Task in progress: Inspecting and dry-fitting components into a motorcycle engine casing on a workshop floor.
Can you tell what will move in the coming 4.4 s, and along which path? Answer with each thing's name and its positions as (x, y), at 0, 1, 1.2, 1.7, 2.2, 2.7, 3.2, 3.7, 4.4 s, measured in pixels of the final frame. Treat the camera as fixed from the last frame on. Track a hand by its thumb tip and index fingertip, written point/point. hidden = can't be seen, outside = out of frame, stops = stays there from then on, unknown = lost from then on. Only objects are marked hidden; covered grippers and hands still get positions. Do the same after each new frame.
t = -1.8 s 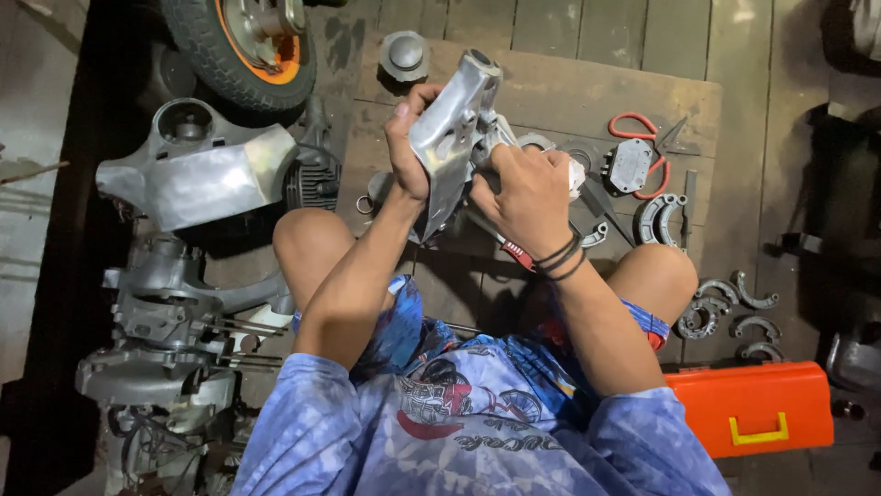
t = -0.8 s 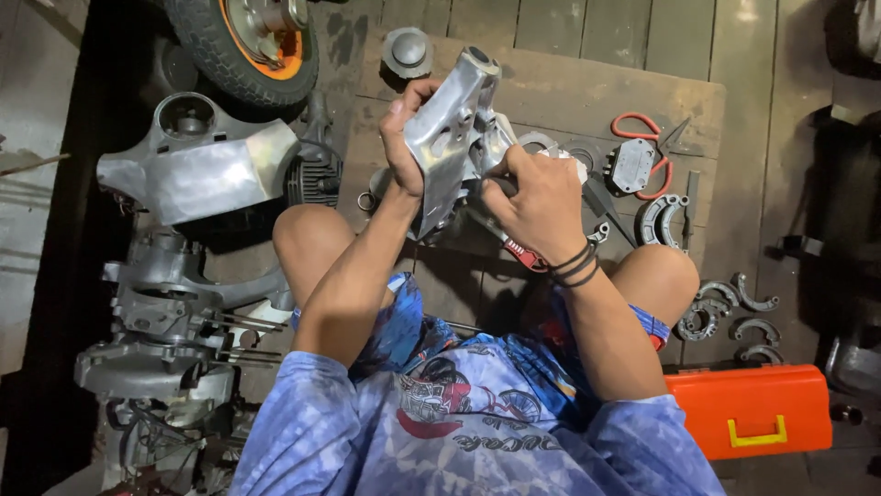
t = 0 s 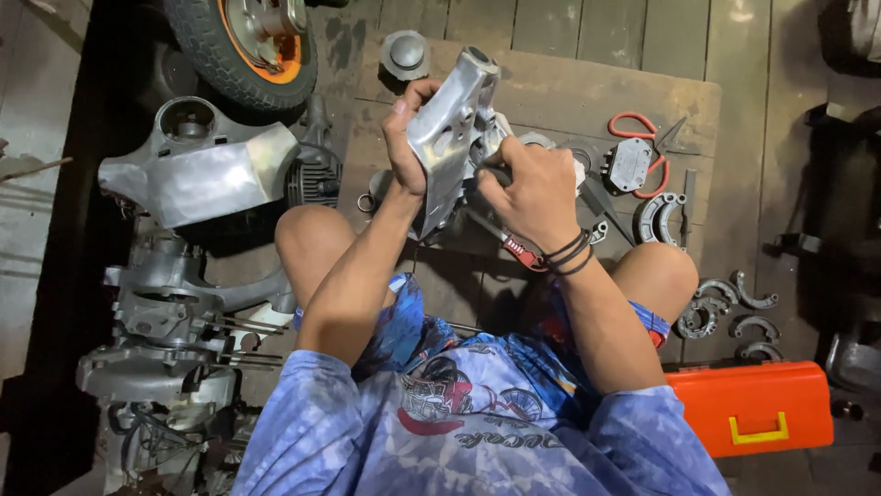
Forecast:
dark-handled scraper tool: (500, 175) (491, 183) (487, 189) (493, 182) (489, 186) (480, 194) (475, 196) (468, 197) (480, 189)
left hand: (400, 106)/(443, 93) (385, 102)/(434, 88) stops
right hand: (485, 176)/(504, 168) (474, 185)/(489, 174) (472, 192)/(485, 182) (477, 186)/(488, 179) (474, 190)/(486, 182) (467, 197)/(482, 186) (461, 195)/(477, 190) (458, 194)/(470, 186) (465, 190)/(478, 182)

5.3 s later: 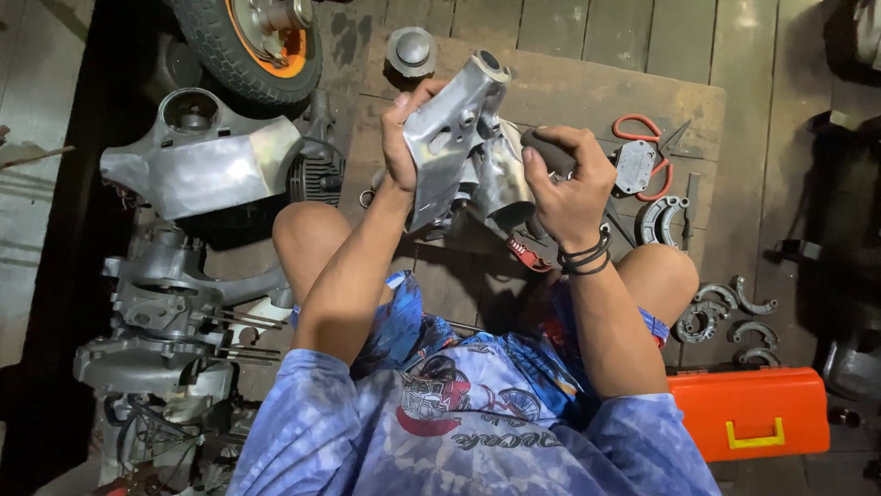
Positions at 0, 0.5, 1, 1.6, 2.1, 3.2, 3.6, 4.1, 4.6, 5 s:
silver aluminium handlebar housing: (464, 145) (473, 148) (476, 151) (473, 153) (472, 153) (451, 147) (447, 155) (419, 164) (450, 104) (471, 84)
dark-handled scraper tool: (548, 152) (555, 147) (549, 148) (542, 153) (529, 150) (525, 187) (513, 193) (607, 140) (612, 131) (559, 128)
left hand: (402, 101)/(454, 92) (425, 112)/(469, 105) (431, 117)/(474, 109) (429, 114)/(480, 106) (427, 115)/(477, 107) (402, 119)/(445, 91) (451, 133)/(428, 49) (410, 126)/(377, 117) (442, 74)/(407, 58) (467, 65)/(433, 49)
right hand: (533, 155)/(545, 135) (530, 141)/(545, 125) (524, 145)/(538, 129) (518, 148)/(531, 128) (510, 149)/(523, 129) (513, 193)/(516, 168) (503, 197)/(507, 175) (600, 147)/(603, 124) (609, 137)/(614, 115) (546, 131)/(554, 102)

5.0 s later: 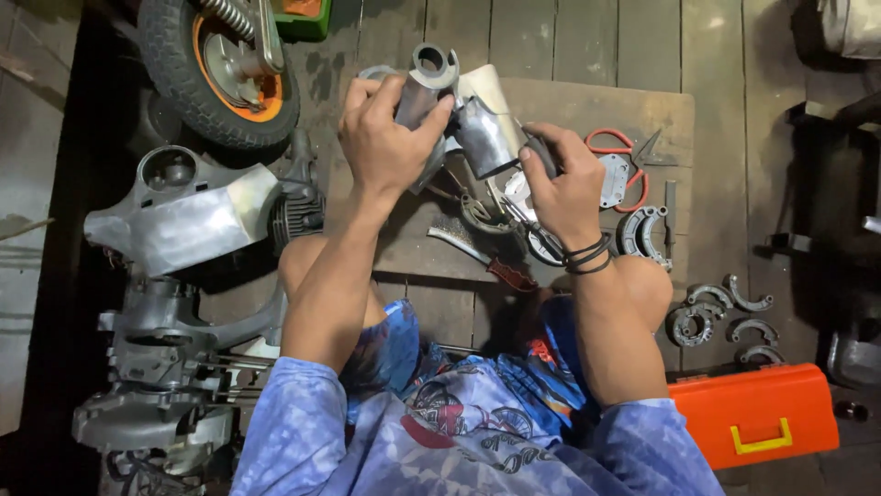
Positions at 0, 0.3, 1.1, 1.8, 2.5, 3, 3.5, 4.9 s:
dark-handled scraper tool: (540, 153) (532, 156) (492, 141) (486, 142) (490, 142) (487, 141) (485, 146) (484, 137)
left hand: (445, 102)/(411, 90) (454, 107)/(421, 98) (447, 105)/(403, 54) (451, 99)/(409, 52) (455, 99)/(413, 52) (451, 98)/(408, 49) (448, 107)/(410, 60) (448, 108)/(408, 63)
right hand: (528, 157)/(533, 129) (517, 157)/(518, 131) (486, 148)/(485, 123) (482, 143)/(484, 124) (483, 143)/(487, 124) (481, 143)/(486, 122) (477, 145)/(478, 127) (479, 135)/(480, 114)

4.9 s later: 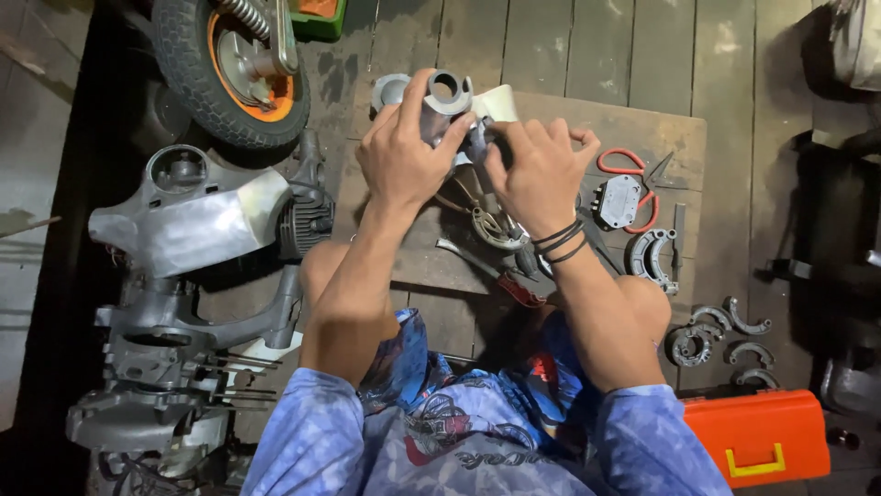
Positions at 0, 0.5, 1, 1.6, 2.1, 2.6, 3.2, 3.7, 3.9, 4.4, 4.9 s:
silver aluminium handlebar housing: (460, 130) (458, 129) (457, 127) (451, 130) (430, 137) stops
dark-handled scraper tool: (500, 147) (496, 149) (497, 149) (495, 151) (482, 163) (476, 167) (472, 167) (476, 165) (477, 168) (513, 151) (506, 161)
left hand: (466, 117)/(429, 71) (464, 115)/(427, 70) (464, 116)/(425, 71) (458, 120)/(419, 75) (436, 123)/(395, 98) (429, 122)/(392, 104) (433, 119)/(395, 101) (437, 121)/(400, 105) (433, 118)/(397, 101) (428, 116)/(393, 105) (420, 110)/(385, 103)
right hand: (495, 145)/(496, 124) (489, 146)/(493, 126) (491, 147)/(495, 124) (486, 153)/(488, 132) (472, 168)/(469, 148) (466, 169)/(466, 152) (465, 168)/(465, 149) (468, 169)/(469, 149) (469, 171)/(469, 152) (503, 157)/(504, 130) (497, 169)/(499, 144)

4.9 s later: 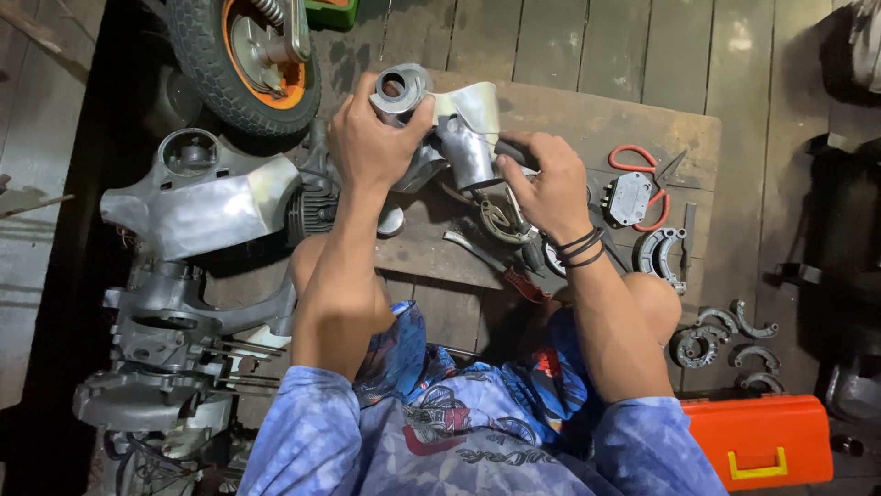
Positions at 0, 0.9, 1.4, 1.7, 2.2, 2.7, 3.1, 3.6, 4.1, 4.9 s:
silver aluminium handlebar housing: (432, 128) (435, 125) (450, 118) stops
dark-handled scraper tool: (515, 154) (531, 146) (520, 136) stops
left hand: (429, 101)/(394, 93) (432, 96)/(392, 91) (459, 82)/(406, 85) (465, 83)/(409, 83) (463, 78)/(407, 81) (458, 79)/(404, 82) (460, 81)/(402, 78) (459, 81)/(404, 81) (461, 81)/(404, 77) (462, 84)/(408, 85)
right hand: (506, 162)/(509, 137) (519, 151)/(527, 132) (504, 136)/(516, 119) (509, 137)/(522, 120) (501, 134)/(516, 116) stops

